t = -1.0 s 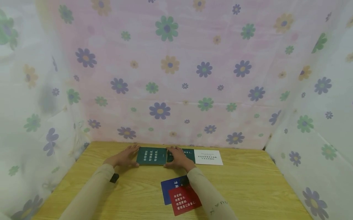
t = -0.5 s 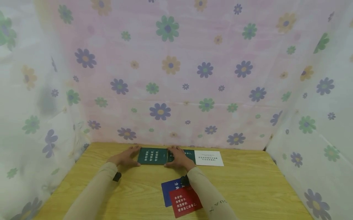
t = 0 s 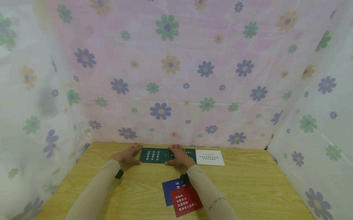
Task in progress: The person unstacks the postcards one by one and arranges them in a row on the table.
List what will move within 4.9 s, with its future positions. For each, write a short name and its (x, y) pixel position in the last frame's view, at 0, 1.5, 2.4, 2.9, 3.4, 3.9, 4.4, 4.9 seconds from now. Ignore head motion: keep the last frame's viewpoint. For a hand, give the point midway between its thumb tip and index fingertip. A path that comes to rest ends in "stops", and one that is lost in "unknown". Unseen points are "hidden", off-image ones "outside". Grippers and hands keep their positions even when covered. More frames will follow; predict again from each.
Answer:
red postcard: (186, 201) (189, 199) (189, 203) (189, 204) (189, 205) (191, 202) (193, 200) (196, 196)
left hand: (139, 155) (168, 192) (173, 205) (173, 205) (172, 206) (174, 202) (175, 199) (178, 196)
right hand: (163, 155) (193, 193) (201, 204) (200, 204) (201, 205) (204, 201) (206, 198) (208, 196)

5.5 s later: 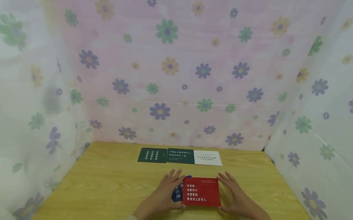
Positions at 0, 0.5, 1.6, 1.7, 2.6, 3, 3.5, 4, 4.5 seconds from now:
red postcard: (201, 191) (210, 184) (225, 168) (226, 167) (234, 160) stops
left hand: (183, 191) (193, 184) (209, 167) (210, 167) (217, 159) (220, 158) (219, 158) (219, 158) (212, 165)
right hand: (213, 192) (221, 185) (234, 169) (235, 168) (242, 162) (244, 161) (243, 160) (243, 160) (233, 166)

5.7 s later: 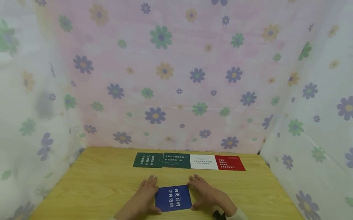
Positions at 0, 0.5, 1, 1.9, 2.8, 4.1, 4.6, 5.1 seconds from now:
blue postcard: (173, 199) (174, 200) (173, 201) (174, 202) (170, 196) (158, 195) (150, 194) (142, 191)
left hand: (157, 202) (157, 202) (156, 202) (156, 204) (152, 196) (140, 195) (132, 195) (124, 191)
right hand: (185, 197) (184, 199) (184, 198) (184, 201) (183, 196) (172, 195) (164, 194) (156, 190)

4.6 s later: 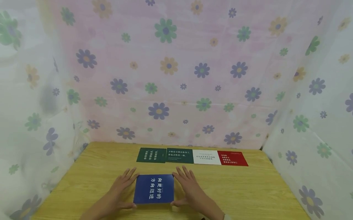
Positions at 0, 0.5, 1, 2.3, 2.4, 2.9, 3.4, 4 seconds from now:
blue postcard: (154, 189) (146, 186) (139, 182) (127, 167) (127, 166) (126, 160) (125, 156) (125, 154)
left hand: (136, 189) (128, 186) (122, 181) (110, 167) (110, 166) (109, 161) (109, 157) (110, 154)
right hand: (168, 188) (160, 185) (152, 181) unknown

